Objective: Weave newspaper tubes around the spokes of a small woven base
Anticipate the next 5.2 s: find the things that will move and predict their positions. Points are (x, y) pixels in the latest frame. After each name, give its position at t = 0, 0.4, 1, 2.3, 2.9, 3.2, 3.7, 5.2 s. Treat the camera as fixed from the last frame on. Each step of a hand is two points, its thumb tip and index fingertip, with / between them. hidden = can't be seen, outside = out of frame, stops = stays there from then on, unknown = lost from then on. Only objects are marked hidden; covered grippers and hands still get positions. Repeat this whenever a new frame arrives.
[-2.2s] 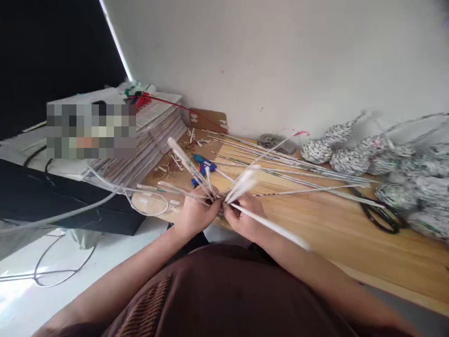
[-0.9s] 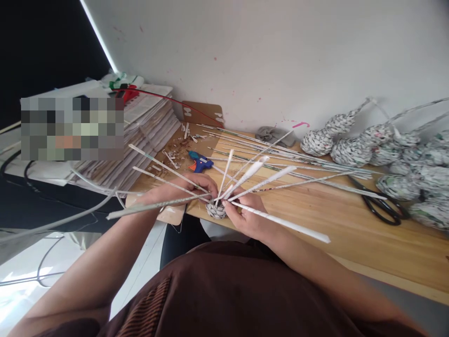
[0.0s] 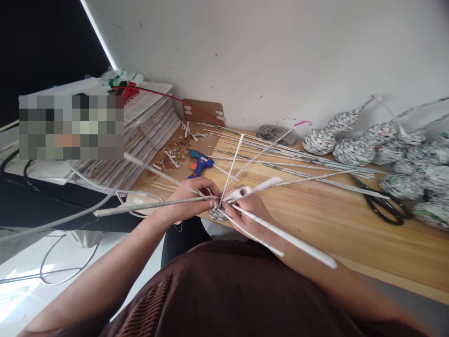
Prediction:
small woven newspaper base with spokes: (218, 210) (219, 211) (220, 211) (219, 211) (225, 214) (225, 220) (227, 218) (219, 206)
left hand: (218, 201)/(217, 198) (217, 199)/(218, 203) (212, 201)/(212, 205) (212, 201)/(213, 200) (218, 205)/(222, 207) (222, 213)/(227, 215) (221, 206)/(217, 205) (209, 205)/(209, 208)
right hand: (226, 204)/(223, 207) (225, 204)/(224, 202) (228, 204)/(225, 204) (224, 201)/(222, 202) (228, 191)/(227, 197) (228, 188)/(227, 197) (226, 198)/(222, 204) (232, 212)/(224, 219)

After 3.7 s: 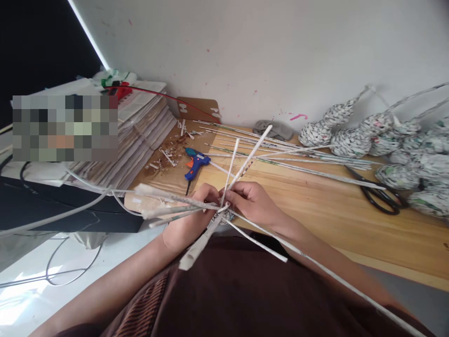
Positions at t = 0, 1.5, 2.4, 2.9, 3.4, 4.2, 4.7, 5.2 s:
small woven newspaper base with spokes: (224, 213) (215, 203) (218, 204) (219, 208) (216, 207) (219, 209) (219, 210) (216, 213)
left hand: (218, 203)/(213, 201) (206, 202)/(206, 205) (213, 202)/(218, 204) (211, 202)/(215, 207) unknown
right hand: (221, 194)/(219, 201) (227, 207)/(220, 215) (223, 199)/(223, 199) (213, 192)/(215, 194) (218, 203)/(216, 201) (216, 192)/(216, 189) (219, 192)/(218, 191) (218, 204)/(210, 192)

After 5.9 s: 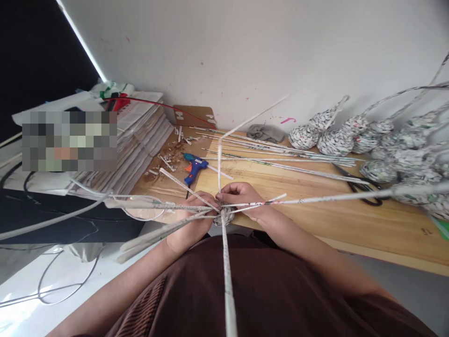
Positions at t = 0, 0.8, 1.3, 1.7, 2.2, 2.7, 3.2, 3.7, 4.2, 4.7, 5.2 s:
small woven newspaper base with spokes: (223, 214) (222, 211) (221, 213) (222, 213) (221, 214) (218, 213) (222, 216) (223, 221) (220, 222) (221, 226) (218, 228)
right hand: (215, 197)/(221, 199) (224, 214)/(227, 209) (227, 205)/(224, 205) (227, 202)/(231, 206) (225, 208)/(223, 206) (219, 214)/(216, 205) (229, 197)/(232, 198) (227, 198)/(228, 199) (229, 200)/(227, 207) (227, 213)/(221, 219) (262, 238)/(221, 202)

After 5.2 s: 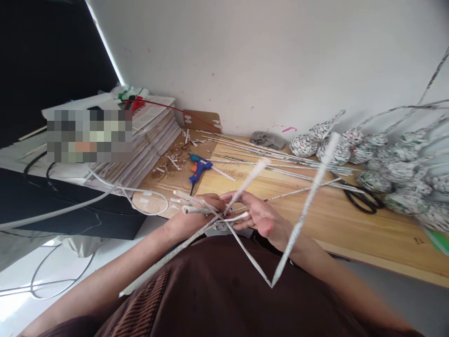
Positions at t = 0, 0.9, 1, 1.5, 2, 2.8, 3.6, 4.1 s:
small woven newspaper base with spokes: (221, 220) (220, 200) (221, 200) (220, 200) (218, 200) (218, 200) (223, 198) (224, 199)
right hand: (261, 228)/(224, 198) (225, 200)/(223, 195) (227, 197)/(224, 195) (224, 198)/(225, 194) (224, 196)/(224, 194) (223, 197)/(223, 195) (226, 193)/(225, 196) (231, 196)/(227, 193)

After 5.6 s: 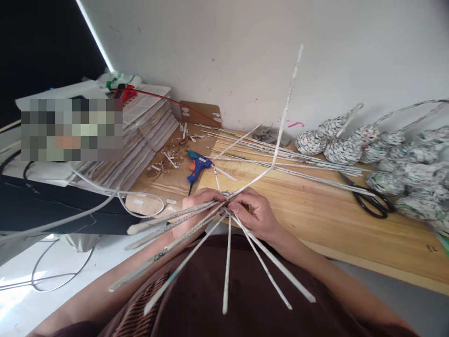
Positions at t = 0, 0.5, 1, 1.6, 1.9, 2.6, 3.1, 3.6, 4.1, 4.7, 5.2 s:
small woven newspaper base with spokes: (227, 204) (226, 205) (231, 205) (230, 208) stops
left hand: (224, 204)/(225, 204) (224, 202)/(226, 202) (225, 206)/(231, 204) (230, 213)/(236, 208) (227, 207)/(229, 204) (225, 207)/(226, 207) (225, 209)/(229, 209) (227, 207)/(227, 210) (227, 204)/(228, 204) stops
right hand: (228, 205)/(228, 210) (227, 203)/(226, 202) (237, 192)/(240, 195) (232, 195)/(237, 196) (231, 197)/(234, 198) (238, 210)/(233, 200) (224, 195)/(226, 195) (234, 205)/(233, 207) (241, 192)/(241, 199) (232, 204)/(232, 202) (236, 195)/(235, 200)

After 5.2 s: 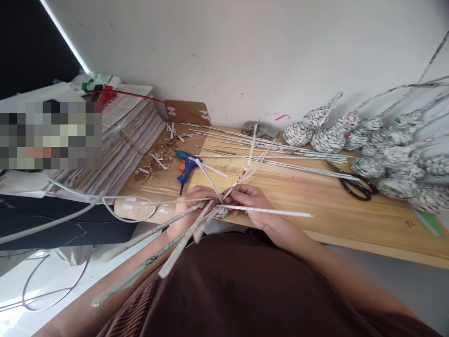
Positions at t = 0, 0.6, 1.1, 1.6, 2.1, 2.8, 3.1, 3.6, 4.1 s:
small woven newspaper base with spokes: (220, 208) (220, 211) (222, 211) (221, 216) (224, 216) (221, 212) stops
left hand: (216, 200)/(221, 200) (224, 210)/(227, 212) (220, 206)/(221, 208) (224, 206)/(222, 211) (223, 207)/(226, 209) (218, 202)/(221, 204) (216, 203)/(217, 203) (217, 204)/(220, 204) (216, 203)/(220, 204)
right hand: (226, 191)/(227, 196) (224, 194)/(228, 195) (226, 204)/(228, 203) (227, 203)/(221, 208) (233, 201)/(227, 206) (232, 213)/(224, 209) (234, 217)/(224, 214) (227, 215)/(227, 205) (240, 207)/(229, 209)

